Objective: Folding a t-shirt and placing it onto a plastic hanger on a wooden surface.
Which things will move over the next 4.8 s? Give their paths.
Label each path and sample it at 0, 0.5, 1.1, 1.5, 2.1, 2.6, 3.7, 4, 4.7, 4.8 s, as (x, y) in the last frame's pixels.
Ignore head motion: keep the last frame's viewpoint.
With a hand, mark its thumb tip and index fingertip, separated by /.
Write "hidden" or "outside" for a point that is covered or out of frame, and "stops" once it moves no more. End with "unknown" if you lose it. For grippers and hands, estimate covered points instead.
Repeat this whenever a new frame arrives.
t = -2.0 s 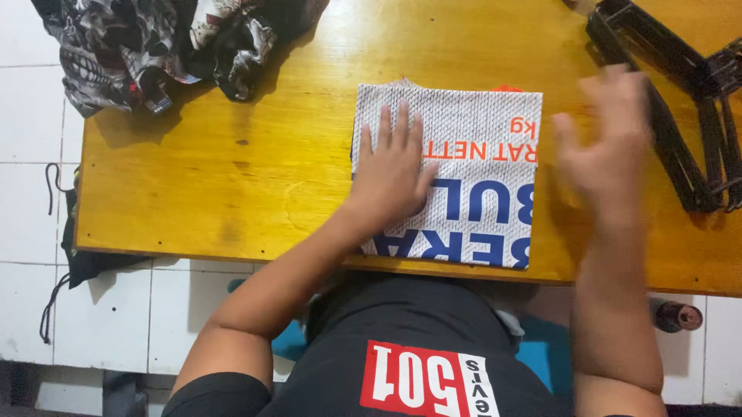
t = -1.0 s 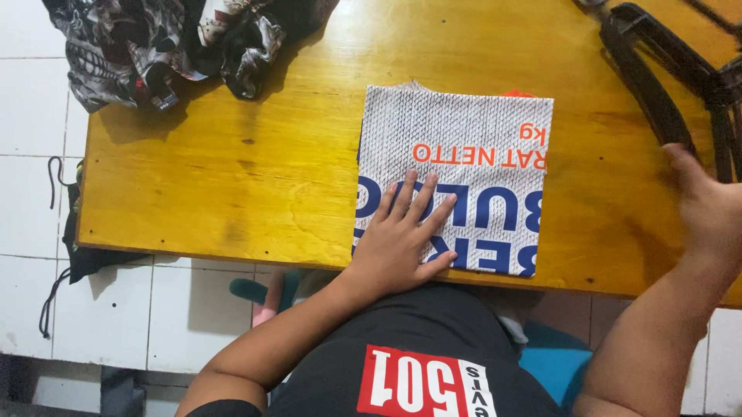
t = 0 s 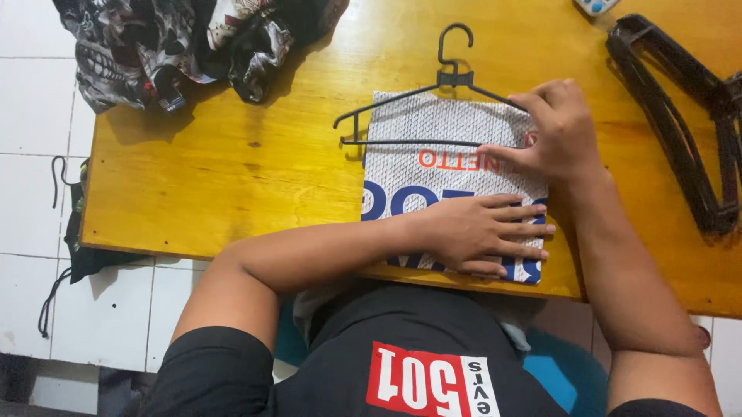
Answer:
black plastic hanger: (454, 114) (458, 119) (465, 110) (462, 116) (450, 129) (470, 104) (434, 147) (471, 95) (453, 112) (461, 102)
right hand: (483, 148)/(512, 102) (484, 158)/(507, 106) (496, 149)/(518, 95) (489, 156)/(514, 98) (489, 166)/(501, 111) (490, 144)/(523, 94) (468, 184)/(482, 124) (485, 142)/(524, 91) (473, 154)/(504, 102) (475, 147)/(512, 94)

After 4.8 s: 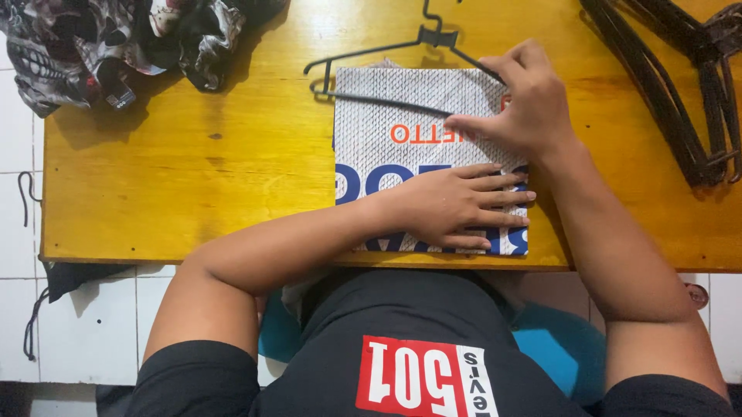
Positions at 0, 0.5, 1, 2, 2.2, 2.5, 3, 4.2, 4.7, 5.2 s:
black plastic hanger: (431, 76) (457, 39) (415, 117) (482, 23) (458, 70) (430, 107) (466, 40) (443, 107) (477, 40) (440, 122)
right hand: (449, 122)/(482, 62) (464, 93)/(511, 38) (455, 154)/(462, 86) (480, 76)/(537, 17) (469, 114)/(509, 53) (458, 140)/(474, 75) (469, 87)/(523, 32) (457, 133)/(490, 84) (487, 75)/(532, 66) (458, 133)/(493, 109)

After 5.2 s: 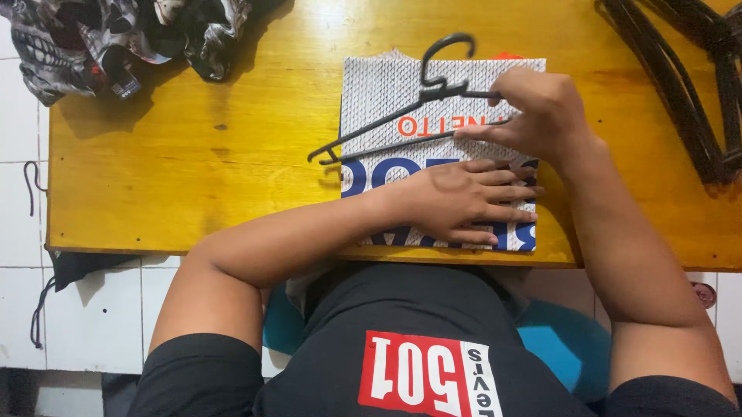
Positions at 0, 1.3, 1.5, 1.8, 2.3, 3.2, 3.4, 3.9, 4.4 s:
white t-shirt with blue and orange print: (441, 154) (439, 149) (438, 145) (436, 140) (430, 142) stops
black plastic hanger: (445, 115) (518, 12) (505, 21) (508, 27) (481, 45) (448, 98) (449, 97) (482, 54) (541, 17)
left hand: (498, 239)/(533, 212) (461, 147)/(490, 112) (462, 138)/(488, 101) (458, 126)/(478, 83) outside/(334, 10) (349, 12)/(365, 26) (351, 10)/(362, 29) (347, 5)/(355, 33) (345, 2)/(351, 33)
right hand: (463, 126)/(499, 102) (512, 55)/(569, 42) (499, 69)/(554, 52) (506, 69)/(553, 54) (481, 99)/(526, 35) (462, 144)/(491, 74) (465, 142)/(493, 72) (490, 103)/(533, 35) (524, 63)/(592, 21)

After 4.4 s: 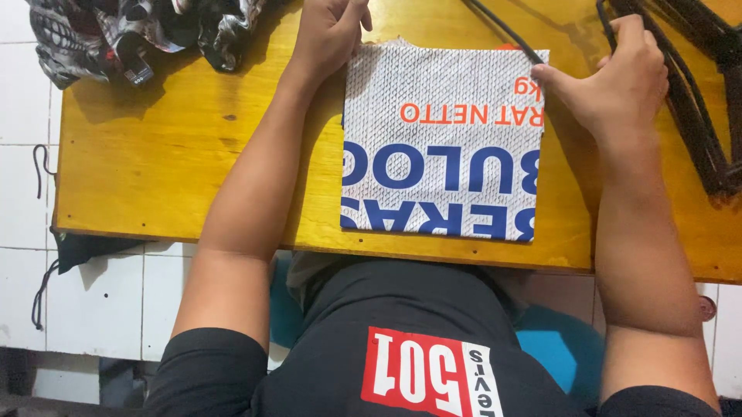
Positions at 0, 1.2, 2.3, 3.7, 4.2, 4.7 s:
black plastic hanger: (559, 21) (442, 166) (451, 163) (455, 152) (436, 192) (466, 142)
right hand: (538, 67)/(610, 26) (466, 214)/(498, 158) (473, 146)/(492, 156) (474, 130)/(487, 148) (454, 172)/(478, 185) (487, 121)/(497, 141)

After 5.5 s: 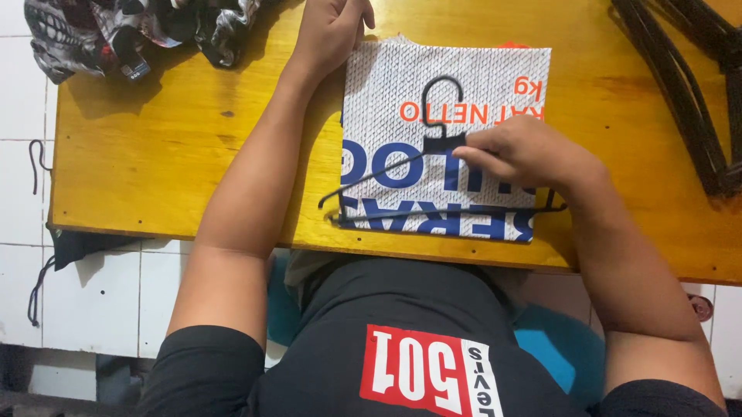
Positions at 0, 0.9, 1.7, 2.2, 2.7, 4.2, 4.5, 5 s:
black plastic hanger: (448, 180) (547, 71) (606, 46) (468, 122) (490, 93) (421, 189) (450, 142) (549, 63)
left hand: outside/(371, 29) outside/(364, 24) outside/(364, 26) outside/(365, 27) outside/(364, 25) outside/(346, 3) outside/(347, 5) (369, 1)/(371, 20)
right hand: (462, 156)/(496, 169) (585, 51)/(599, 74) (644, 14)/(643, 58) (491, 101)/(511, 126) (520, 73)/(528, 109) (435, 164)/(467, 181) (474, 117)/(490, 141) (585, 42)/(584, 84)

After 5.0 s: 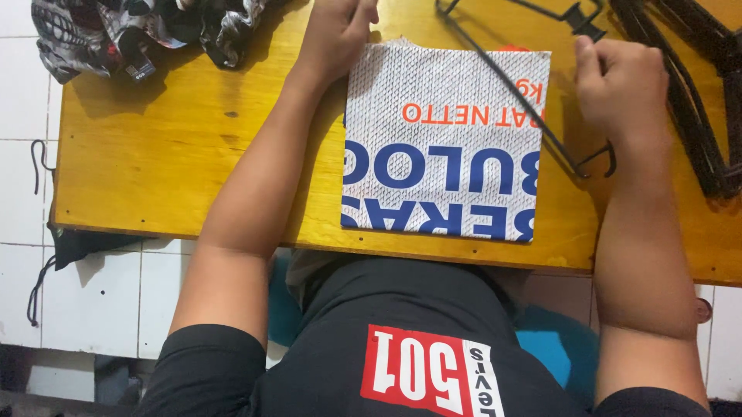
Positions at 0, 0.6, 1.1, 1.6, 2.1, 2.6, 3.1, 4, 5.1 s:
white t-shirt with blue and orange print: (443, 142) (443, 142) (442, 141) (444, 142) (451, 144) (474, 150) (490, 137) (414, 115) (421, 147)
black plastic hanger: (551, 64) (608, 41) (597, 46) (585, 48) (542, 56) stops
left hand: outside/(373, 19) (412, 58)/(381, 32) (413, 55)/(382, 49) (396, 59)/(404, 51) (383, 67)/(424, 74) (408, 93)/(470, 50) (403, 131)/(454, 65) (340, 5)/(331, 26) (349, 78)/(368, 67)
right hand: (587, 43)/(586, 85) (658, 15)/(661, 70) (638, 28)/(645, 76) (608, 75)/(628, 91) (611, 24)/(624, 65) (471, 113)/(468, 121) (537, 105)/(509, 81) (504, 80)/(487, 69) (514, 123)/(490, 95)

